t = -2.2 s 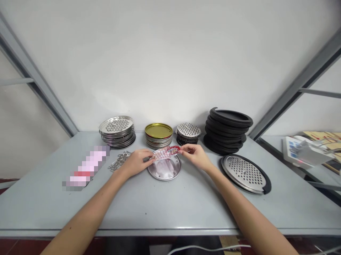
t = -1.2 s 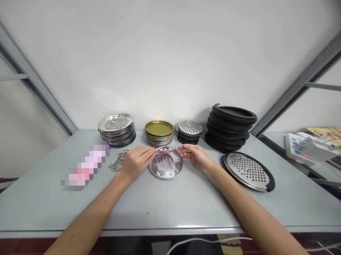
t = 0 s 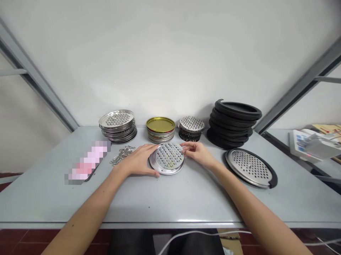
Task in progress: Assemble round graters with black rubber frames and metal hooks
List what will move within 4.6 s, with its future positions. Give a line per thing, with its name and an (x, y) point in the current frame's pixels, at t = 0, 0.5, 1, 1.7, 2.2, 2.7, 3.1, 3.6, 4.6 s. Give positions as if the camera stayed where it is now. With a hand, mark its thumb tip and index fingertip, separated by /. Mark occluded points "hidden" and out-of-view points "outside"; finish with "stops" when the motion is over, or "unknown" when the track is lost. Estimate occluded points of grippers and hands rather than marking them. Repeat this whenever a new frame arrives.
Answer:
shallow silver metal base tray: (167, 160) (167, 160) (166, 159) (169, 159) (171, 158) (172, 165) (171, 168) (171, 168) (170, 165)
small spiked grater disc: (169, 156) (169, 158) (167, 159) (169, 158) (171, 157) (172, 165) (171, 167) (171, 168) (170, 165)
left hand: (158, 177)/(161, 146) (159, 175)/(161, 149) (160, 175)/(160, 152) (168, 168)/(162, 155) (163, 158)/(158, 157) (165, 157)/(165, 155) (168, 164)/(166, 152) (167, 183)/(167, 152) (167, 186)/(165, 151)
right hand: (182, 153)/(180, 147) (181, 150)/(178, 152) (176, 155)/(174, 149) (175, 156)/(174, 145) (180, 151)/(179, 152) (176, 156)/(173, 151) (175, 159)/(172, 153) (174, 160)/(170, 152) (177, 156)/(173, 153)

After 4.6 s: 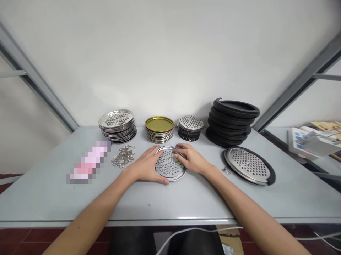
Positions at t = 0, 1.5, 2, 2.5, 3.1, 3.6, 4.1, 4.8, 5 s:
perforated silver metal lid: (116, 118) (116, 118) (116, 118) (116, 118) (116, 118) (116, 117) (145, 115) (170, 135) (169, 135)
left hand: (167, 184)/(164, 150) (166, 179)/(161, 148) (165, 174)/(162, 145) (120, 128)/(121, 124) (116, 126)/(118, 125) (112, 124)/(115, 122) (127, 126)/(126, 124) (147, 137)/(149, 136) (146, 137)/(147, 135)
right hand: (176, 155)/(173, 152) (176, 156)/(173, 150) (177, 155)/(174, 148) (177, 156)/(174, 148) (177, 155)/(174, 148) (177, 155)/(174, 148) (178, 154)/(175, 147) (192, 143)/(186, 138) (187, 143)/(185, 143)

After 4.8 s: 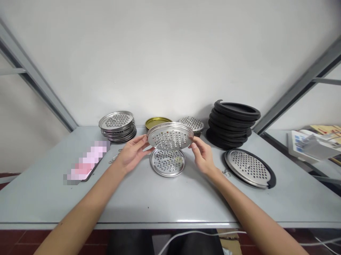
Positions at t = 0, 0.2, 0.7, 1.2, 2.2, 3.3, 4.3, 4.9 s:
shallow silver metal base tray: (168, 161) (168, 161) (168, 161) (168, 161) (161, 162) (168, 172) (169, 170) (169, 169)
small spiked grater disc: (168, 161) (168, 161) (168, 161) (168, 160) (161, 162) (168, 172) (169, 170) (169, 169)
perforated silver metal lid: (170, 136) (169, 136) (181, 133) (186, 130) (190, 149) (198, 153) stops
left hand: (147, 138)/(149, 137) (146, 137)/(147, 136) (161, 153)/(161, 144) (167, 168)/(168, 152) (156, 177)/(158, 150) (160, 193)/(167, 156) (160, 190)/(166, 156) (162, 189)/(166, 154)
right hand: (192, 144)/(187, 139) (187, 144)/(185, 145) (199, 143)/(197, 143) (204, 139)/(201, 139) (189, 159)/(198, 161) (170, 162)/(169, 158) (173, 160)/(169, 154) (174, 158)/(170, 158)

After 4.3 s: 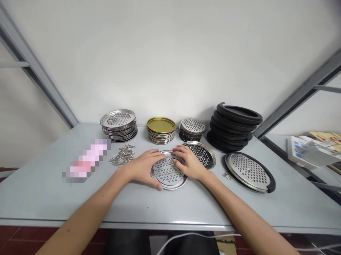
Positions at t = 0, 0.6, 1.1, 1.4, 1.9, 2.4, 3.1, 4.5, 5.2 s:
shallow silver metal base tray: (169, 170) (170, 170) (170, 170) (170, 167) (169, 161) (169, 161) (173, 168) hidden hidden
small spiked grater disc: (169, 170) (170, 170) (170, 169) (170, 167) (169, 161) (169, 161) (173, 168) hidden hidden
perforated silver metal lid: (198, 155) (198, 155) (198, 155) (198, 155) (201, 153) (196, 150) (182, 144) (173, 161) (171, 160)
left hand: (160, 190)/(167, 156) (162, 189)/(167, 154) (162, 189)/(168, 153) (162, 186)/(167, 153) (163, 180)/(164, 147) (161, 179)/(163, 148) (171, 166)/(159, 132) (167, 179)/(163, 145) (163, 176)/(166, 151)
right hand: (174, 160)/(170, 155) (175, 159)/(171, 159) (176, 159)/(172, 158) (178, 157)/(175, 151) (189, 161)/(183, 149) (196, 153)/(187, 143) (203, 136)/(203, 133) (179, 154)/(178, 148) (172, 179)/(169, 154)

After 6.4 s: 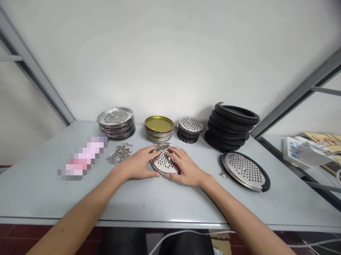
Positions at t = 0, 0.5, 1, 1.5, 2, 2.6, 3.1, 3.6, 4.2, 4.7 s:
shallow silver metal base tray: hidden hidden (170, 156) (170, 154) (171, 148) (170, 155) (172, 155) (176, 147) (173, 152) (172, 145)
perforated silver metal lid: (167, 159) (168, 159) (170, 151) (170, 150) (171, 143) (170, 151) (172, 151) (177, 140) (173, 148) (172, 139)
left hand: (159, 176)/(162, 150) (161, 175)/(162, 150) (162, 162)/(162, 147) (157, 156)/(161, 148) (156, 149)/(160, 142) (161, 157)/(164, 142) (161, 156)/(166, 148) (158, 148)/(157, 138) (157, 151)/(161, 144) (157, 148)/(156, 137)
right hand: (166, 177)/(165, 155) (168, 176)/(166, 154) (177, 163)/(174, 150) (180, 156)/(177, 148) (182, 150)/(181, 145) (179, 158)/(174, 151) (176, 157)/(177, 141) (182, 149)/(183, 144) (177, 155)/(178, 143) (186, 148)/(185, 141)

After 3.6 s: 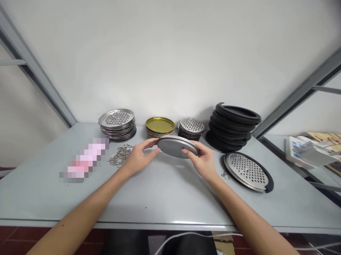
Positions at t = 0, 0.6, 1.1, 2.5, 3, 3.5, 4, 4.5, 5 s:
perforated silver metal lid: (178, 141) (175, 149) (173, 140) (170, 156) (170, 159) (170, 160) (171, 161) stops
left hand: (159, 149)/(158, 139) (159, 152)/(162, 145) (158, 149)/(157, 138) (164, 170)/(162, 147) (162, 178)/(163, 150) (163, 170)/(163, 149) (165, 173)/(166, 150) stops
right hand: (183, 150)/(184, 145) (178, 156)/(179, 144) (187, 149)/(186, 142) (180, 167)/(170, 156) (174, 166)/(170, 158) (173, 164)/(173, 152) (173, 167)/(172, 148) (212, 132)/(211, 124) (227, 117)/(228, 111)

